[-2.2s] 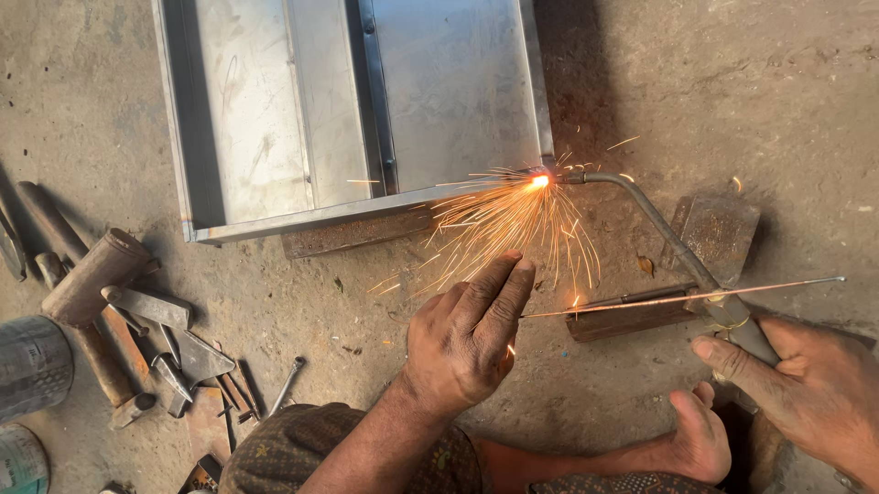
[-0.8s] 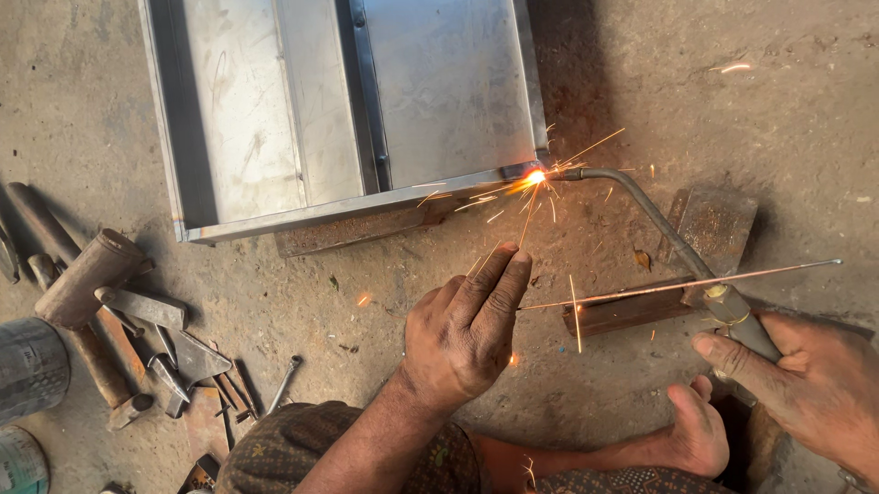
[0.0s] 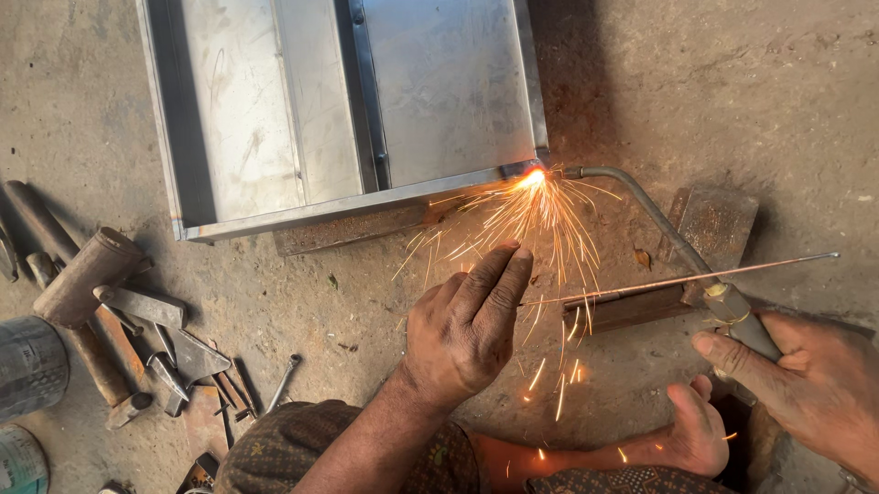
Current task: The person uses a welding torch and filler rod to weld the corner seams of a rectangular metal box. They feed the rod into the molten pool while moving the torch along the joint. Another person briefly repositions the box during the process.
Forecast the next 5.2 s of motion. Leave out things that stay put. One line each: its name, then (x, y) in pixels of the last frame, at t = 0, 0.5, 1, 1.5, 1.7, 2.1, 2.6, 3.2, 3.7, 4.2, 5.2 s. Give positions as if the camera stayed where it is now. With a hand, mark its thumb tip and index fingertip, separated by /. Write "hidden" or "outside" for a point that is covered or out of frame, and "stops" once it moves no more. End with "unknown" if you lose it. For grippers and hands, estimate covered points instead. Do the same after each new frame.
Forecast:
gas welding torch: (705, 276) (705, 275) (714, 278) (717, 271) (717, 272) (715, 274) (737, 278) (719, 276) stops
long copper filler rod: (654, 285) (653, 280) (652, 276) (651, 274) (654, 273) (654, 272) (650, 274) (631, 282) (630, 281) (625, 282) (632, 285)
left hand: (514, 280)/(524, 250) (510, 281)/(525, 246) (520, 279)/(525, 246) (511, 281)/(524, 243) (509, 280)/(523, 242) (509, 284)/(524, 242) (526, 281)/(518, 245) (519, 277)/(505, 250) (515, 274)/(503, 248) stops
right hand: (705, 347)/(730, 363) (703, 347)/(735, 364) (720, 356)/(744, 370) (716, 345)/(737, 353) (717, 342)/(735, 347) (715, 345)/(730, 352) (736, 356)/(748, 357) (724, 359)/(732, 339) (737, 365)/(739, 344) (721, 346)/(760, 372) (718, 344)/(744, 359)

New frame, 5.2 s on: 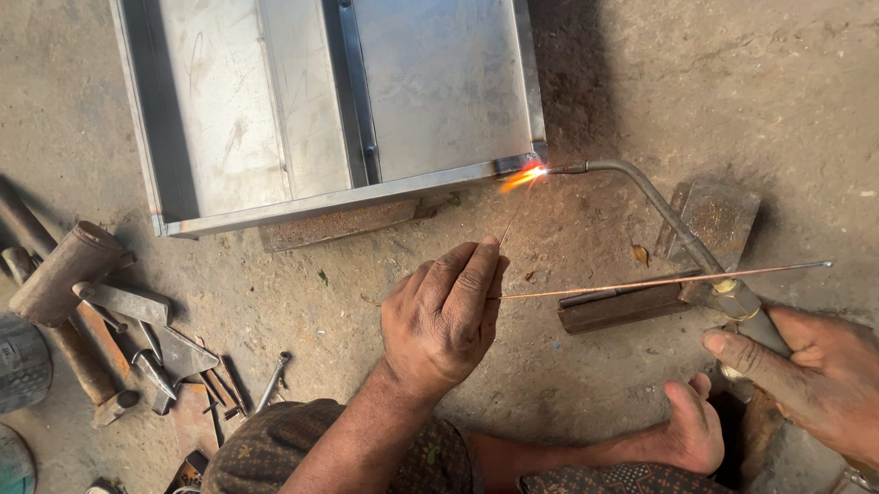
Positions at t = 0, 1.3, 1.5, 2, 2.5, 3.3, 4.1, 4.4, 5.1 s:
gas welding torch: (714, 270) (703, 272) (705, 272) (705, 273) (707, 276) (732, 263) (714, 264) (712, 265) (729, 267)
left hand: (504, 262)/(494, 242) (505, 257)/(500, 237) (507, 257)/(499, 238) (511, 256)/(503, 233) (513, 254)/(504, 232) (513, 250)/(506, 228) (519, 251)/(510, 231) stops
right hand: (713, 340)/(739, 354) (703, 338)/(719, 342) (710, 339)/(724, 348) (703, 339)/(733, 357) (707, 341)/(730, 360) (735, 332)/(751, 343) (717, 332)/(728, 339) (715, 334)/(736, 343) (732, 339)/(749, 347)

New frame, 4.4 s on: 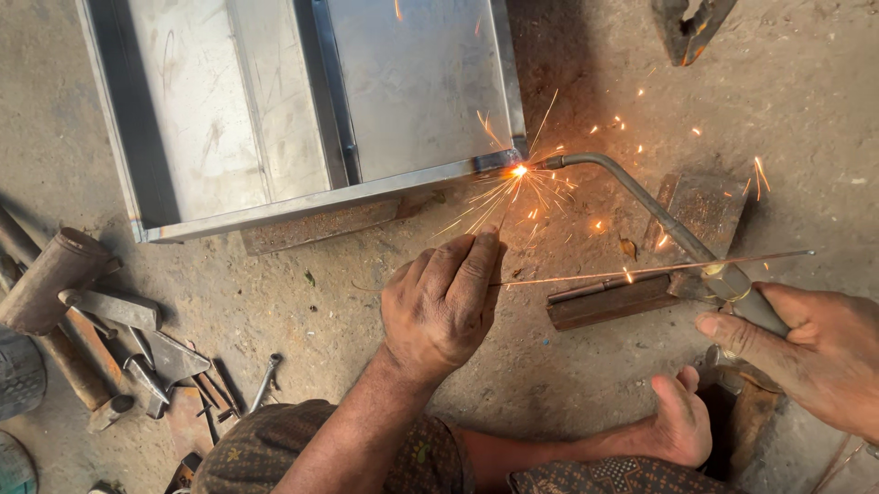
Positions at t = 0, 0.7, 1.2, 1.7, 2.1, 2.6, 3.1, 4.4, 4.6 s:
gas welding torch: (703, 255) (721, 257) (725, 258) (705, 253) (705, 254) (710, 268) (731, 269) outside outside
long copper filler rod: (618, 273) (615, 271) (615, 273) (614, 274) (614, 270) (611, 269) (597, 262) outside outside
left hand: (501, 247)/(492, 228) (502, 244)/(491, 228) (505, 248)/(494, 231) (505, 247)/(495, 230) (502, 243)/(497, 228) (499, 247)/(495, 223) (515, 246)/(495, 219) (29, 464)/(58, 430) outside
right hand: (706, 326)/(728, 334) (724, 330)/(741, 337) (724, 332)/(755, 346) (710, 327)/(734, 335) (710, 326)/(731, 337) (715, 334)/(721, 340) (735, 341)/(753, 347) outside outside

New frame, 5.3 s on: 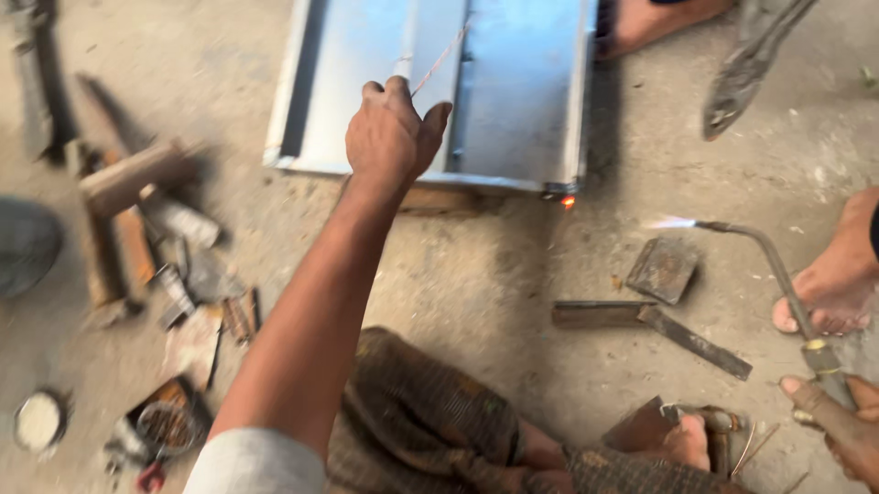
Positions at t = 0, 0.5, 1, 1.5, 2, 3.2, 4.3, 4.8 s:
gas welding torch: (805, 327) (771, 368) (682, 313) (645, 280) (626, 301) (620, 297) (635, 285) (636, 267)
long copper filler rod: (419, 86) (388, 91) (338, 192) (267, 338) (275, 336) (277, 339) (280, 336) (285, 335)
rectangular sheet metal box: (439, 85) (380, 108) (379, 124) stops
left hand: (446, 105)/(402, 88) (421, 123)/(362, 106) (263, 161)/(300, 162) (300, 321)/(320, 306) (296, 328)/(317, 315) (297, 331)/(317, 318) (298, 328)/(319, 315) (305, 326)/(317, 313)
right hand: (773, 373)/(791, 387) (759, 420)/(768, 423) (683, 375)/(706, 386) (654, 339)/(660, 336) (632, 359)/(649, 366) (633, 355)/(653, 362) (646, 343)/(647, 341) (638, 321)/(667, 339)

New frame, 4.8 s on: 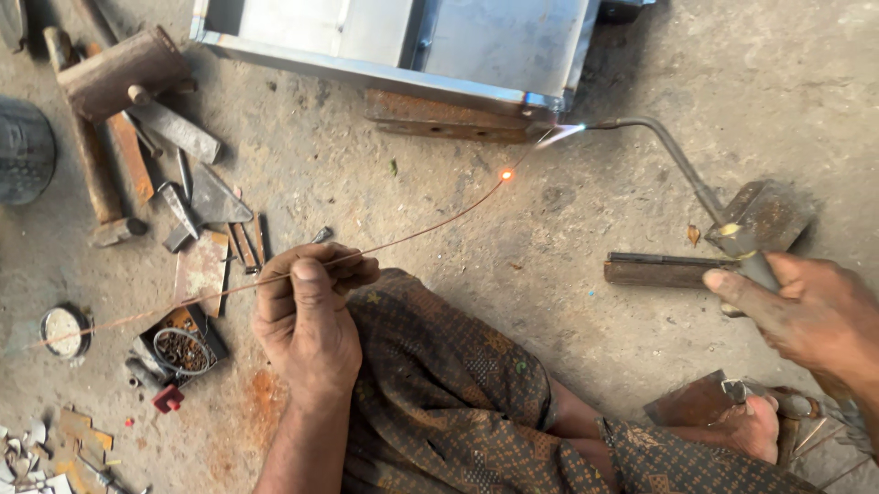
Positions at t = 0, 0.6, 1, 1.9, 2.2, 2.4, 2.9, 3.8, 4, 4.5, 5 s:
gas welding torch: (718, 215) (675, 222) (655, 228) (646, 229) (647, 228) (647, 228) (654, 231) (660, 228) (660, 228) (654, 223) (652, 222)
long copper filler rod: (282, 277) (300, 282) (312, 278) (394, 291) (397, 289) (398, 290) (418, 295) (422, 297) (422, 297) (433, 295) (437, 294)
short filler rod piece: (529, 152) (530, 152) (532, 151) (552, 151) (553, 151) (553, 153) (564, 156) stops
left hand: (305, 269)/(321, 252) (386, 254)/(394, 239) (376, 262)/(382, 244) (409, 287)/(413, 270) (410, 285)/(414, 268) (411, 285)/(416, 268) (428, 293)/(428, 279) (430, 300)/(431, 288) (430, 300)/(431, 288) (435, 306)/(432, 294) (444, 300)/(441, 290)
right hand: (709, 282)/(741, 305) (673, 285)/(707, 312) (657, 292)/(676, 311) (647, 292)/(672, 314) (649, 292)/(671, 311) (648, 290)/(671, 311) (654, 291)/(675, 312) (656, 285)/(682, 309) (657, 283)/(680, 307) (651, 283)/(682, 305) (649, 282)/(680, 304)

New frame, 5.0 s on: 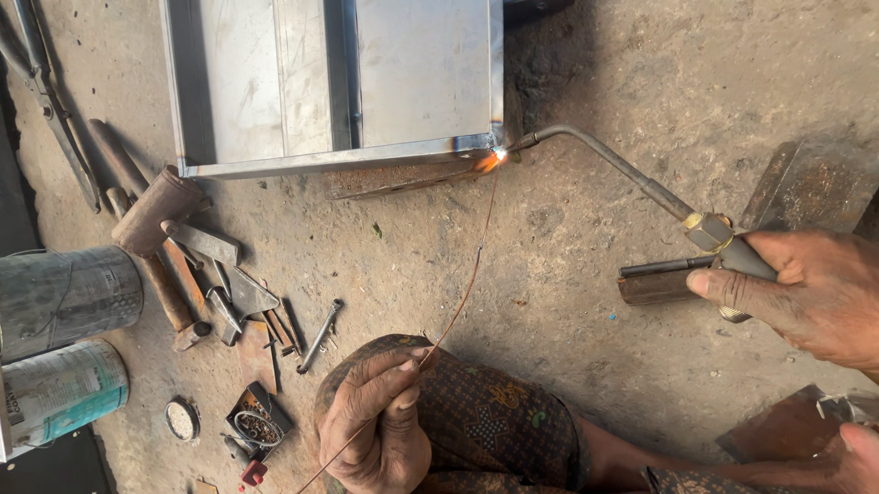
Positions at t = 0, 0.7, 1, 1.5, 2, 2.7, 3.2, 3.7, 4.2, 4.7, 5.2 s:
long copper filler rod: (404, 379) (409, 379) (408, 379) (410, 376) (411, 375) (415, 367) (416, 366) (418, 364) (421, 362) stops
left hand: (410, 385)/(409, 372) (416, 385)/(411, 373) (413, 386)/(410, 372) (420, 379)/(414, 369) (418, 379)/(413, 365) (423, 371)/(417, 357) (427, 367)/(421, 353) (430, 366)/(424, 350) (430, 362)/(426, 347) stops

